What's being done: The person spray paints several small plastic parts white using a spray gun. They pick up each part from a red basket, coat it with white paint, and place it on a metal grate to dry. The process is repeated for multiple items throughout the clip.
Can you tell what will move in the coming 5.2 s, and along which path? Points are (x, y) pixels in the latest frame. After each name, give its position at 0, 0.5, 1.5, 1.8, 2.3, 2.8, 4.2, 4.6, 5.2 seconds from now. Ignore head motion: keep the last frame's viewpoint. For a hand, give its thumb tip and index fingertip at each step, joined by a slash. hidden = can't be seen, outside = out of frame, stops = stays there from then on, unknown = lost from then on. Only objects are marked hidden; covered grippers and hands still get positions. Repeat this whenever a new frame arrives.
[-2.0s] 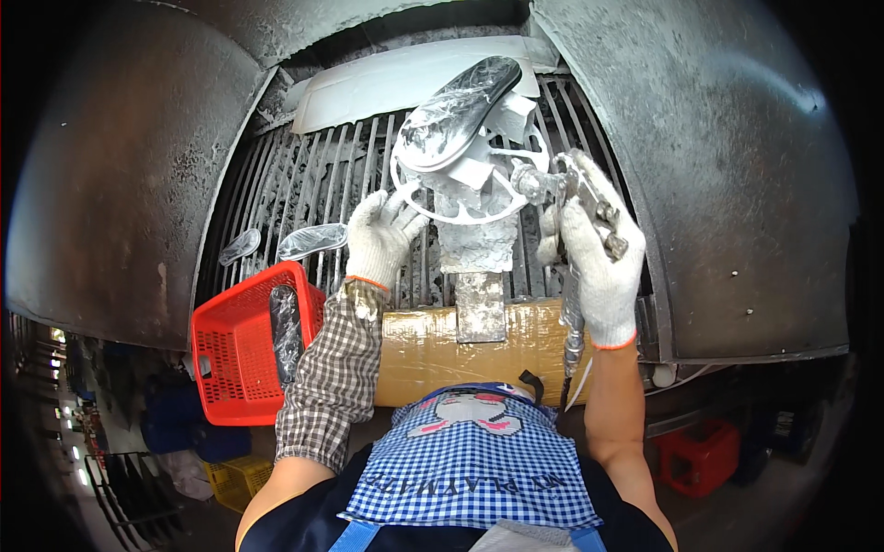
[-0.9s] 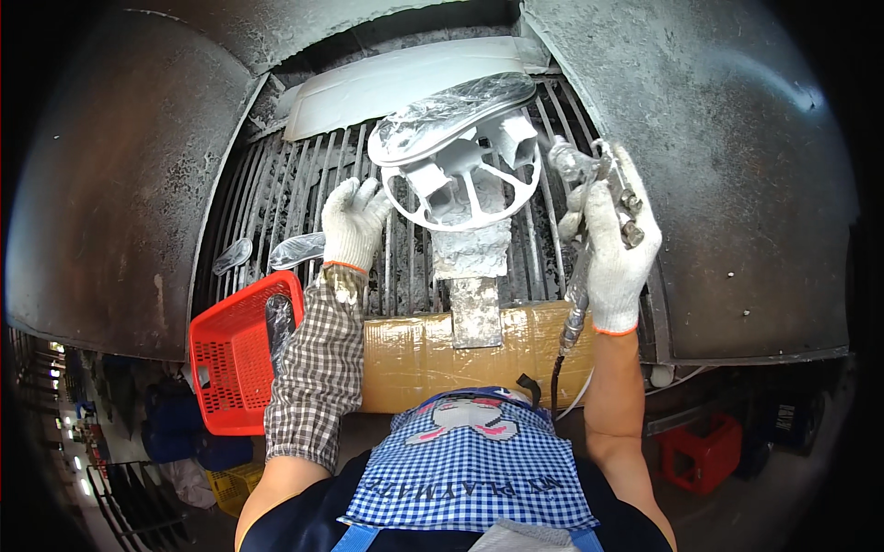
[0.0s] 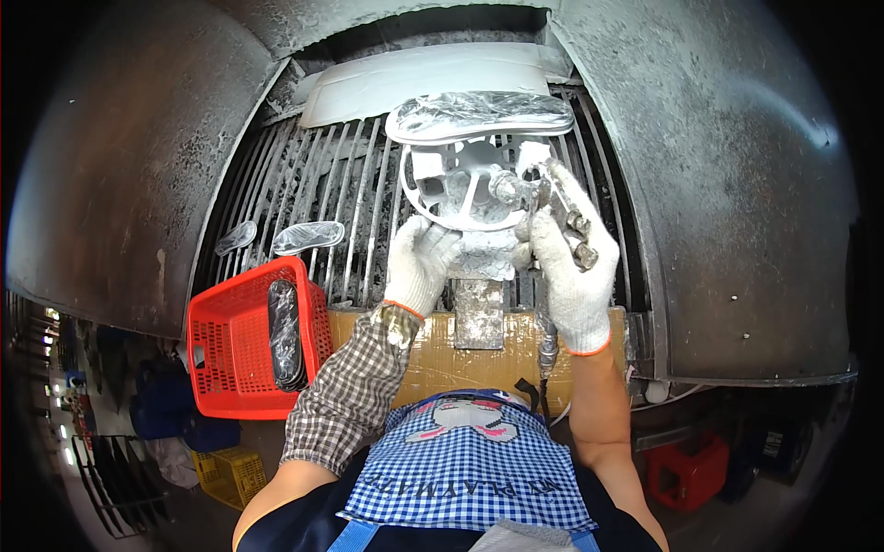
metal spray gun: (546, 204) (607, 207) (650, 266) (638, 270) (626, 268) (586, 246) (517, 214) (515, 195) (579, 205)
left hand: (414, 218)/(431, 213) (414, 216)/(431, 215) (372, 204)/(393, 207) (426, 222)/(448, 217) (400, 219)/(431, 211) (375, 200)/(397, 205) (418, 220)/(438, 212) (414, 222)/(435, 212) (404, 221)/(423, 217)
right hand: (538, 217)/(554, 169) (599, 211)/(610, 175) (648, 273)/(658, 227) (637, 281)/(647, 232) (626, 282)/(630, 232) (577, 259)/(584, 208) (511, 231)/(526, 173) (515, 212)/(523, 163) (575, 216)/(583, 176)

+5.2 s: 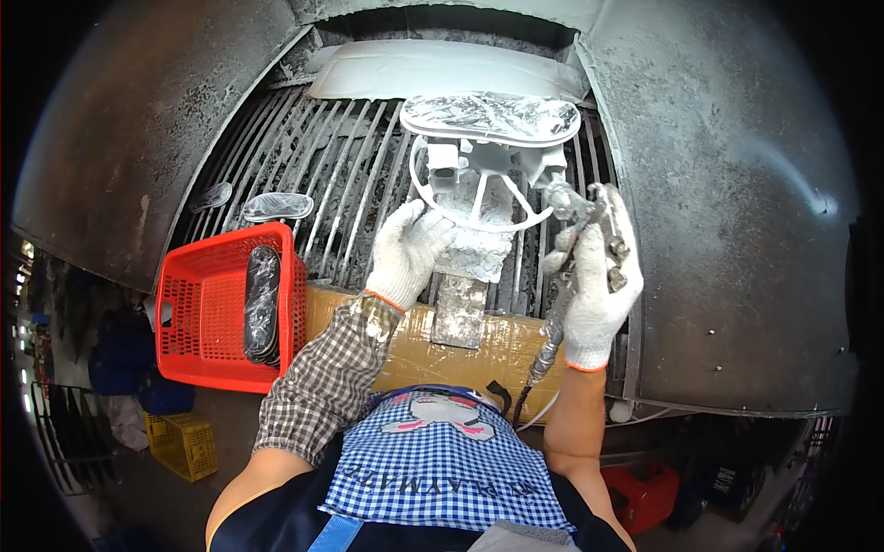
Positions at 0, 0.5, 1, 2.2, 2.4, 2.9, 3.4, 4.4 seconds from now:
metal spray gun: (593, 224) (602, 297) (587, 334) (554, 326) (556, 325) (545, 326) (550, 328) (553, 329)
plastic-wrapped shoe sole: (489, 117) (493, 118) (489, 107) (363, 208) (356, 205) stops
plastic-wrapped shoe sole: (262, 301) (262, 301) (262, 301) (262, 301) (262, 301) (262, 300) (258, 303) (296, 283)
left hand: (406, 207)/(425, 206) (502, 148)/(502, 148) (496, 115)/(500, 120) (356, 221)/(361, 224) (377, 247)/(376, 239) (283, 356)/(238, 310) (266, 347)/(233, 316) (234, 304)/(230, 283)
right hand: (589, 233)/(599, 196) (599, 304)/(617, 276) (587, 330)/(600, 306) (555, 332)/(568, 305) (553, 331)/(566, 304) (545, 331)/(558, 302) (548, 333)/(558, 305) (548, 335)/(566, 307)

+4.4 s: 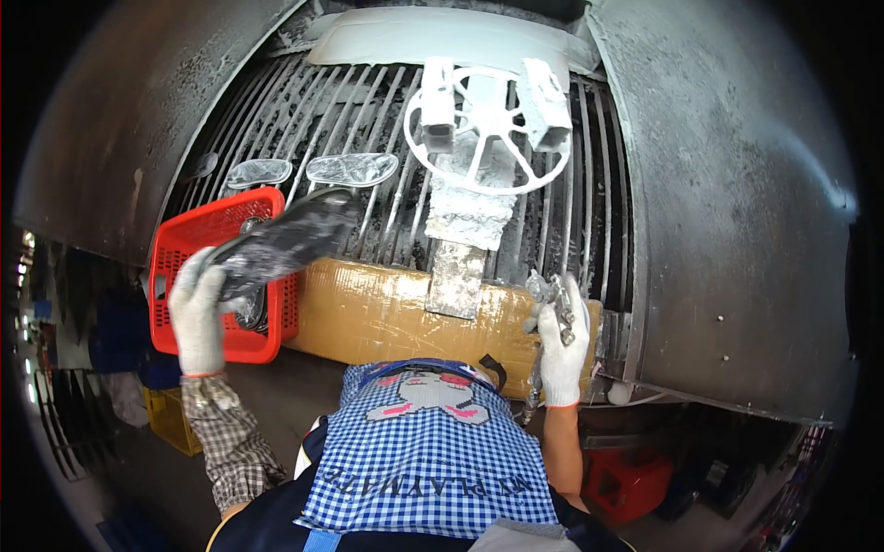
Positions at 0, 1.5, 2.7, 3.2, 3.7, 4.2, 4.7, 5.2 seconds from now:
metal spray gun: (552, 301) (548, 287) (579, 311) (579, 306) (550, 223) (515, 157) (558, 161) (594, 170)
plastic-wrapped shoe sole: (280, 244) (500, 238) (494, 70) (494, 75) stops
left hand: (217, 268)/(215, 247) (437, 253)/(455, 225) (422, 40)/(422, 36) (408, 58)/(397, 49) (447, 197)/(458, 175) (472, 195)/(491, 187) (469, 195)/(484, 183) (465, 194)/(477, 181)
right hand: (547, 306)/(568, 278) (529, 286)/(562, 241) (571, 313)/(593, 283) (574, 309)/(591, 281) (543, 244)/(559, 189) (509, 173)/(536, 110) (548, 172)/(568, 128) (591, 174)/(608, 136)

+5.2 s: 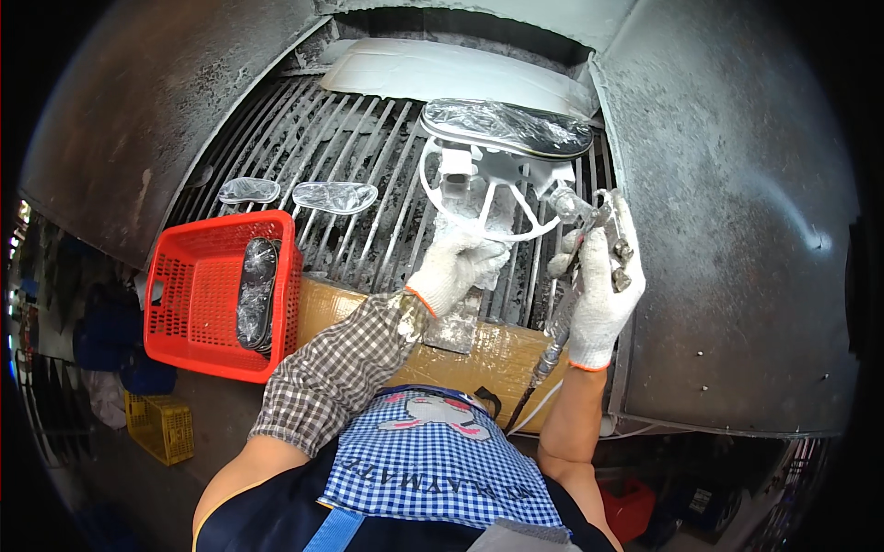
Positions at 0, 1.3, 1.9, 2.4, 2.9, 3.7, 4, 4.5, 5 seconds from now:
metal spray gun: (594, 226) (656, 251) (655, 277) (642, 282) (604, 267) (614, 227) (628, 233) (595, 230) (633, 240)
left hand: (473, 237)/(484, 226) (428, 213)/(445, 207) (410, 196)/(420, 192) (456, 233)/(472, 222) (421, 210)/(442, 199) (399, 181)/(414, 181) (401, 182)/(414, 182) (449, 235)/(466, 230) (443, 227)/(461, 223)
right hand: (592, 230)/(608, 196) (659, 250)/(673, 226) (657, 282)/(666, 249) (645, 289)/(654, 253) (607, 271)/(614, 232) (615, 232)/(619, 201) (624, 234)/(636, 207) (592, 234)/(606, 202) (631, 244)/(646, 218)

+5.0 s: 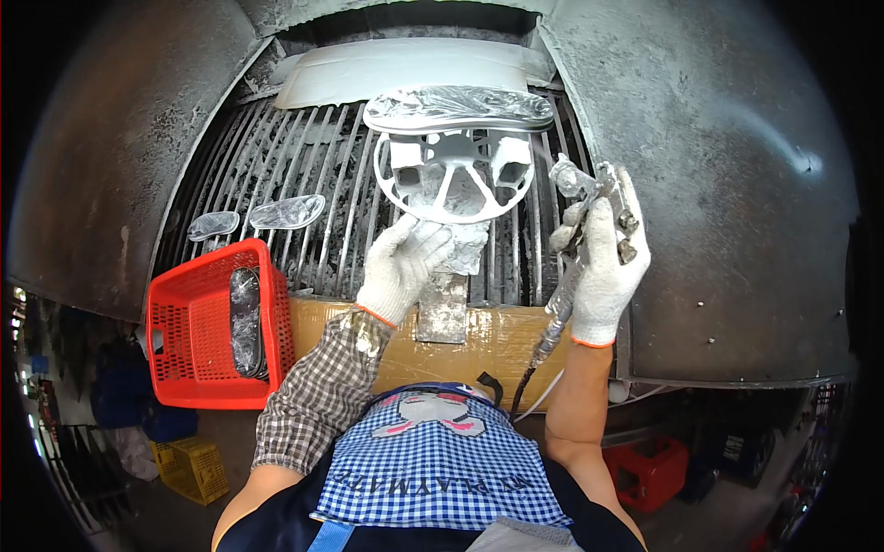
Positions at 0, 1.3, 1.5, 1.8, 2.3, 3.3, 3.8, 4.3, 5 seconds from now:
metal spray gun: (599, 197) (618, 257) (627, 258) (616, 261) (575, 254) (611, 275) (613, 299) (598, 308) (583, 322)
plastic-wrapped shoe sole: (459, 109) (459, 109) (459, 109) (459, 109) (459, 109) (459, 109) (459, 109) (452, 109) (343, 108)
left hand: (404, 222)/(423, 214) (400, 221)/(416, 216) (405, 217)/(425, 208) (385, 213)/(408, 199) (363, 203)/(376, 199) (391, 211)/(411, 200) (373, 192)/(377, 187) (450, 121)/(457, 125) (345, 121)/(347, 117)
right hand: (596, 202)/(610, 171) (624, 261)/(635, 221) (624, 267)/(633, 227) (613, 277)/(620, 231) (575, 267)/(580, 218) (615, 274)/(626, 247) (612, 304)/(629, 281) (600, 312)/(619, 289) (584, 322)/(598, 299)

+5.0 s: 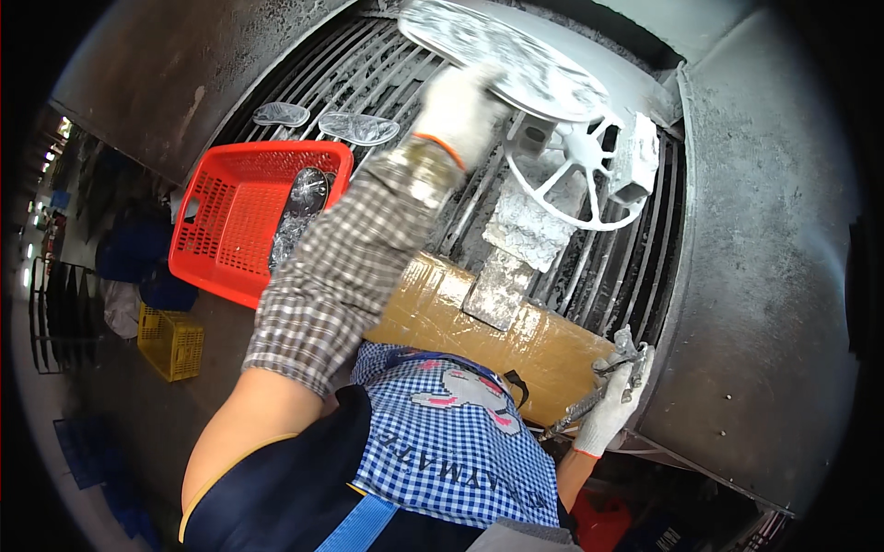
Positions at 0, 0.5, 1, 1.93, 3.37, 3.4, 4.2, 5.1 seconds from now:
metal spray gun: (626, 363) (616, 349) (612, 343) (606, 337) (583, 308) (583, 306) (562, 304) (536, 311)
plastic-wrapped shoe sole: (503, 58) (413, 145) (423, 176) (417, 164) stops
plastic-wrapped shoe sole: (300, 217) (300, 217) (300, 217) (300, 217) (396, 250) (404, 252) (519, 268) (563, 251)
left hand: (502, 72)/(501, 68) (415, 146)/(412, 146) (422, 182)/(424, 181) (306, 253)/(267, 212) (369, 256)/(374, 226) (383, 259)/(387, 229) (496, 272)/(513, 244) (510, 261)/(547, 246)
right hand: (629, 364)/(645, 348) (617, 353)/(638, 336) (611, 345)/(630, 330) (611, 338)/(629, 319) (572, 322)/(616, 279) (569, 322)/(613, 278) (546, 319)/(586, 271) (518, 334)/(554, 269)

